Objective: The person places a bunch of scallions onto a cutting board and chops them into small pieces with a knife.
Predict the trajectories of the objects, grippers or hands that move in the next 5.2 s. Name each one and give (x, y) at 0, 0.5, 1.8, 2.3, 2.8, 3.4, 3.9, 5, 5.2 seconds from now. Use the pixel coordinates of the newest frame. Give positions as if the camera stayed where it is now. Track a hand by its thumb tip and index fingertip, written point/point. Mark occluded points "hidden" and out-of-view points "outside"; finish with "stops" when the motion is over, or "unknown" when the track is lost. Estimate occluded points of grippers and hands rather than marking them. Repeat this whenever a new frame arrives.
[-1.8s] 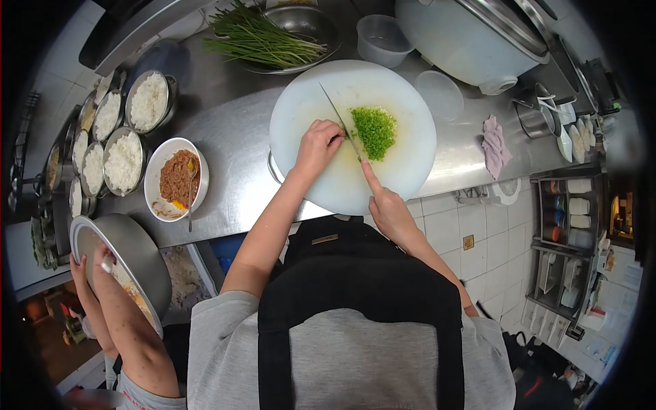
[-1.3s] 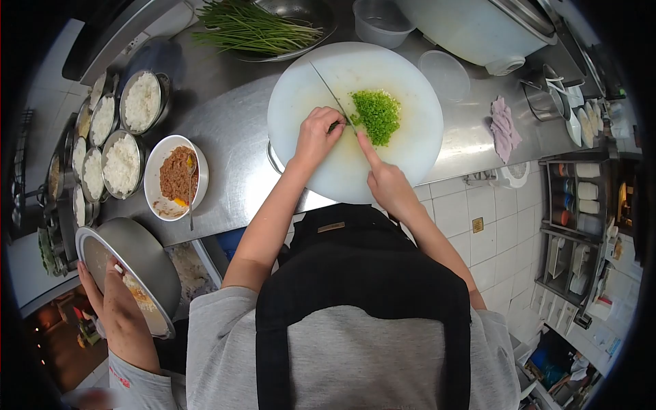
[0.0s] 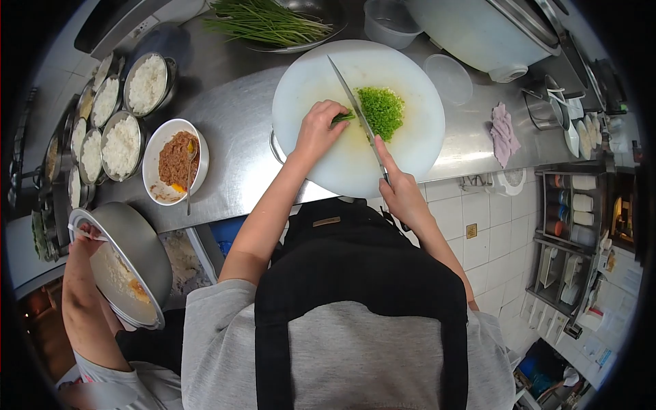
chef's knife with black handle: (364, 120) (354, 116) (360, 118) (352, 114) (350, 119) (365, 122) (355, 121) stops
right hand: (385, 178)/(382, 133) (377, 169)/(370, 126) (385, 176)/(377, 129) (376, 166)/(367, 123) (373, 171)/(364, 126) (384, 176)/(379, 129) (380, 176)/(371, 132) (380, 171)/(374, 124) (378, 171)/(373, 123)

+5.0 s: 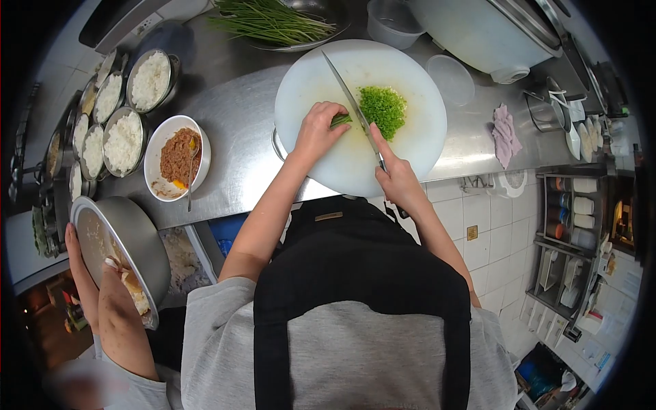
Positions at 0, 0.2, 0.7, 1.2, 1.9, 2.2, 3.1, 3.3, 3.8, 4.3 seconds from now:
chef's knife with black handle: (362, 119) (360, 120) (353, 122) (347, 118) (346, 121) (344, 118) (338, 121) (338, 119) (352, 123) (365, 124)
small bunch of scallion stalks: (339, 121) (338, 121) (338, 121) (337, 121) (333, 123) (332, 123) (329, 125) (328, 127) (337, 123) (330, 124)
left hand: (346, 122)/(344, 109) (344, 122)/(341, 111) (343, 119)/(341, 115) (341, 120)/(341, 116) (336, 121)/(337, 117) (336, 121)/(336, 117) (333, 124)/(332, 120) (331, 125)/(331, 121) (330, 126)/(329, 122) (319, 122)/(317, 121)
right hand: (382, 170)/(376, 122) (379, 169)/(375, 122) (376, 175)/(366, 130) (371, 166)/(361, 122) (369, 168)/(360, 123) (367, 165)/(356, 120) (361, 166)/(351, 122) (361, 162)/(348, 117) (368, 169)/(362, 124) (384, 173)/(382, 127)

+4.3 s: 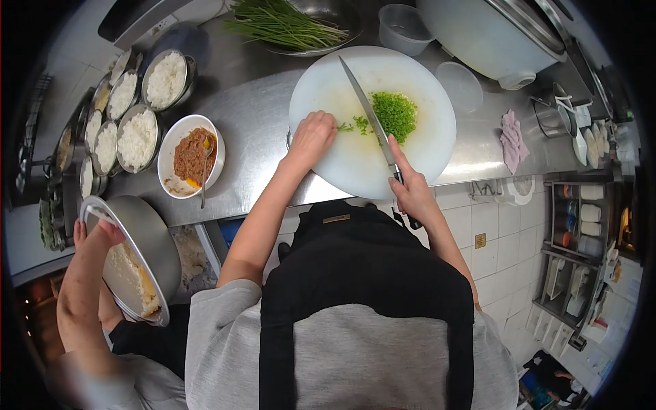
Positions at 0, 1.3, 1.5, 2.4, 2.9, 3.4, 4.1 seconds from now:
chef's knife with black handle: (377, 127) (375, 129) (375, 128) (364, 129) (355, 124) (356, 120) (362, 124)
left hand: (333, 125)/(330, 124) (324, 138)/(321, 129) (321, 129)/(319, 127) (348, 126)/(346, 121) (349, 129)/(347, 126) stops
right hand: (395, 176)/(394, 131) (391, 182)/(389, 140) (393, 177)/(393, 134) (383, 179)/(379, 138) (376, 174)/(370, 133) (375, 169)/(368, 128) (377, 167)/(370, 123)

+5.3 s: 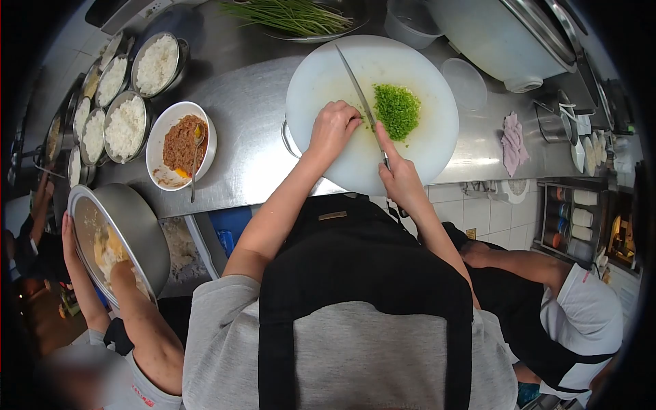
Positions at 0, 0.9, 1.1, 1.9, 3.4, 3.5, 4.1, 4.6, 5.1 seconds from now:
chef's knife with black handle: (369, 114) (360, 108) (357, 111) (357, 112) (348, 113) (353, 118) (355, 116) (358, 119) (361, 120)
left hand: (358, 119)/(356, 113) (354, 119)/(352, 116) (352, 119)/(352, 116) (350, 119)/(348, 116) (346, 124)/(347, 121) (345, 124)/(344, 121) (341, 126)/(340, 124) (342, 132)/(337, 129) (342, 134)/(337, 132)
right hand: (383, 165)/(380, 121) (378, 157)/(372, 113) (376, 159)/(369, 115) (377, 162)/(372, 117) (369, 159)/(364, 111) (370, 164)/(363, 117) (375, 159)/(369, 114) (370, 162)/(371, 117) (371, 162)/(373, 119)

